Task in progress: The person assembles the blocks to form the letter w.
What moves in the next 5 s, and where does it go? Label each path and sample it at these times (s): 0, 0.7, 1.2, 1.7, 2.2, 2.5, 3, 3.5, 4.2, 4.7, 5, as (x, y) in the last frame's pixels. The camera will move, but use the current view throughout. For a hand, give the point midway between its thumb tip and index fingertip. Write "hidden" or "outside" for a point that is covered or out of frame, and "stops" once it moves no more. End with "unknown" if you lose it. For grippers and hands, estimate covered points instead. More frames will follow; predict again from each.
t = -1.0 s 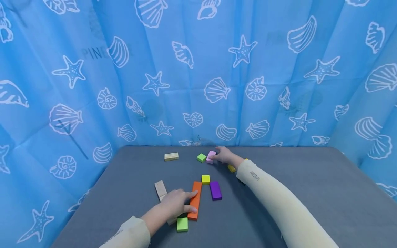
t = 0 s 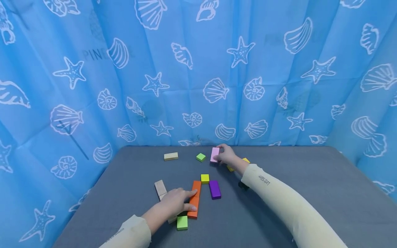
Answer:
pink rectangular block: (215, 155) (220, 163) (223, 169) (228, 175) (229, 185) (228, 188) (227, 200) (222, 210) (220, 208) stops
right hand: (219, 153) (224, 161) (227, 167) (231, 173) (231, 182) (231, 185) (230, 196) (226, 206) (226, 204) stops

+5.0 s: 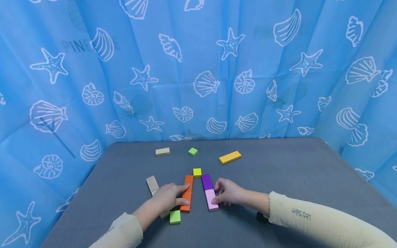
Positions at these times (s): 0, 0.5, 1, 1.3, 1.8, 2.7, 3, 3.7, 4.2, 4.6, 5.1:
green square block: (193, 152) (193, 152) (193, 152) (192, 152) (197, 153) (212, 163) (216, 181) (225, 202) (226, 215) stops
right hand: (218, 196) (208, 158) (196, 147) (196, 149) (200, 154) (216, 164) (219, 179) (228, 201) (229, 213) stops

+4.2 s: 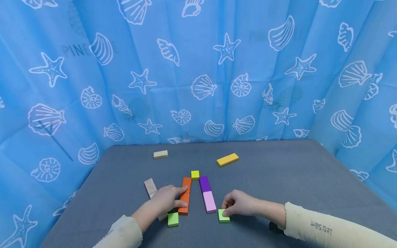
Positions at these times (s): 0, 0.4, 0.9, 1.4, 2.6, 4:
long yellow block: (228, 160) (228, 160) (228, 160) (228, 160) (228, 160) (238, 157)
left hand: (193, 197) (193, 198) (193, 198) (193, 198) (211, 191) (213, 192)
right hand: (226, 214) (225, 214) (225, 214) (225, 214) (238, 161) (246, 155)

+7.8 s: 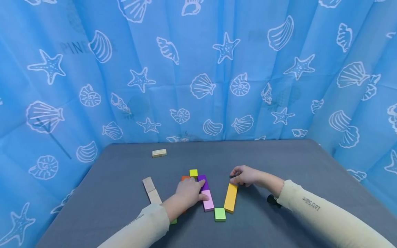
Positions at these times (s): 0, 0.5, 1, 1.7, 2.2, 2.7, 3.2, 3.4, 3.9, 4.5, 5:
striped natural wood block: (159, 153) (159, 153) (159, 153) (159, 154) (175, 150) (196, 147) (219, 154) (226, 160) (234, 168) (236, 177) (236, 178)
left hand: (211, 191) (195, 198) (183, 204) (176, 205) (177, 205) (191, 199) (209, 192) stops
right hand: (233, 180) (214, 156) (183, 151) (167, 154) (182, 150) (202, 145) (222, 148) (228, 154) (236, 164) (240, 173) (240, 175)

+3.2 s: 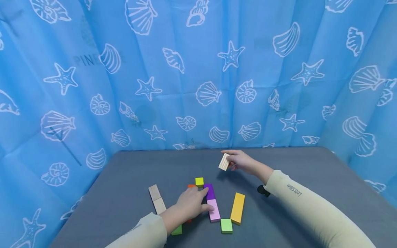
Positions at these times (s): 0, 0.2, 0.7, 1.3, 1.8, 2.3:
striped natural wood block: (225, 162) (231, 167) (240, 177) (243, 186) (242, 186) hidden
right hand: (228, 155) (234, 161) (243, 172) (247, 182) (247, 183) unknown

